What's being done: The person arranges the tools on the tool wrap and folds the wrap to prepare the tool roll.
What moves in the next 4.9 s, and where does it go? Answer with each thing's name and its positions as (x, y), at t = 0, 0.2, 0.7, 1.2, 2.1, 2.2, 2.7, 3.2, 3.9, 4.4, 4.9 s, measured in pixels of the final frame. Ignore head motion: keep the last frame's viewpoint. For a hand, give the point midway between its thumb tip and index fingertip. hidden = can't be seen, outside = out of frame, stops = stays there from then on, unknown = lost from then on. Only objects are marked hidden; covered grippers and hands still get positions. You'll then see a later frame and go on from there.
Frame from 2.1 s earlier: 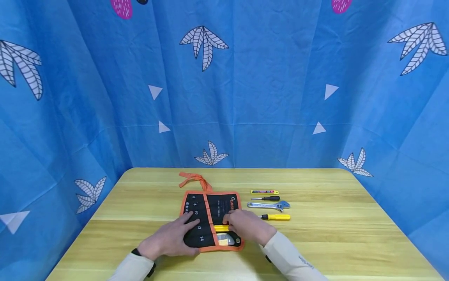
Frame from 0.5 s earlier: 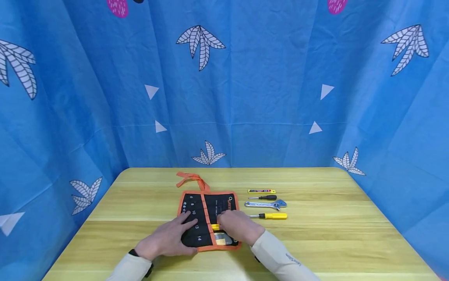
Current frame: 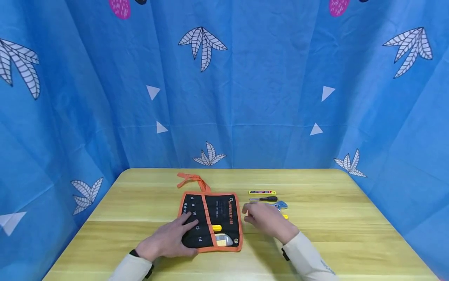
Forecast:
yellow-handled screwdriver: (285, 216) (285, 216) (268, 217) (268, 219) (252, 218) (250, 218) (249, 218) (243, 219) (234, 218) (230, 219) (224, 219)
right hand: (245, 216) (266, 209) (278, 213) (281, 219) (265, 218) (264, 219) (261, 218) (255, 217) (247, 217) (240, 217) (234, 217)

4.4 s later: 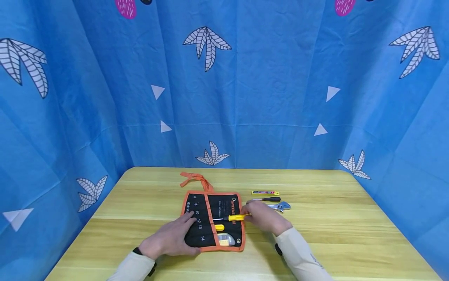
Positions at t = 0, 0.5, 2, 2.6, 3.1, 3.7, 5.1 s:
yellow-handled screwdriver: (234, 218) (228, 218) (223, 218) (222, 218) stops
right hand: (243, 217) (236, 217) (233, 216) (233, 218) (232, 218) (230, 217) (228, 217)

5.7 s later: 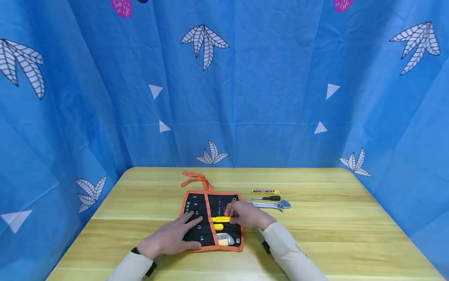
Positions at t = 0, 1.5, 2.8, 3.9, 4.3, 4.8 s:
silver adjustable wrench: (272, 205) (272, 205) (270, 205) (270, 208) (267, 208) (256, 205)
right hand: (229, 218) (222, 220) (274, 203) (279, 209) (277, 209) (268, 207)

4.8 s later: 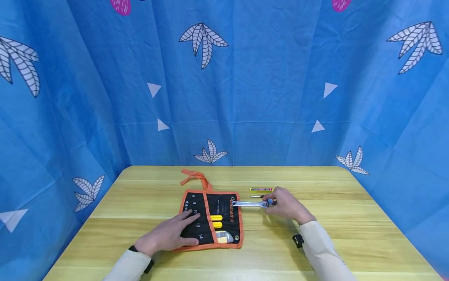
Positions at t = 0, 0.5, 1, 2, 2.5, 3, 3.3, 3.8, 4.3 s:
silver adjustable wrench: (255, 204) (238, 208) (233, 209) (230, 210) (230, 210) (228, 210) (224, 210) stops
right hand: (266, 206) (250, 209) (244, 209) (242, 210) (247, 208) (243, 208) (239, 209) (237, 210) (234, 210)

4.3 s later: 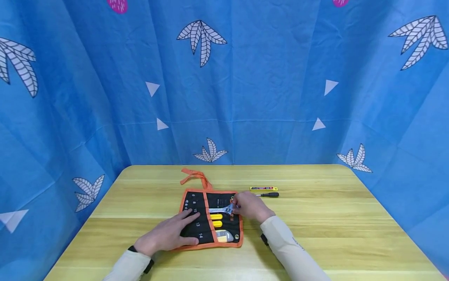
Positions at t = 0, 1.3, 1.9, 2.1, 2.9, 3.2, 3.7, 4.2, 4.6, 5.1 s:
right hand: (234, 209) (229, 208) (228, 210) (228, 210) (228, 207) (224, 207) (224, 207) (237, 202) (257, 194) (274, 193)

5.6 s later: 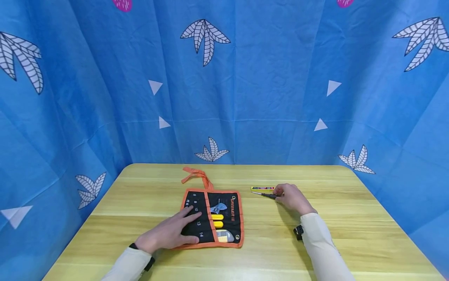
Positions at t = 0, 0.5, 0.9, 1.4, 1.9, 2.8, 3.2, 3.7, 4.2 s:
small black-handled screwdriver: (268, 196) (266, 195) (260, 193) (247, 196) (230, 200) (227, 201) (226, 202) (224, 203) (220, 202)
right hand: (276, 197) (274, 196) (269, 195) (257, 196) (241, 199) (234, 200) (232, 200) (228, 200) (226, 199)

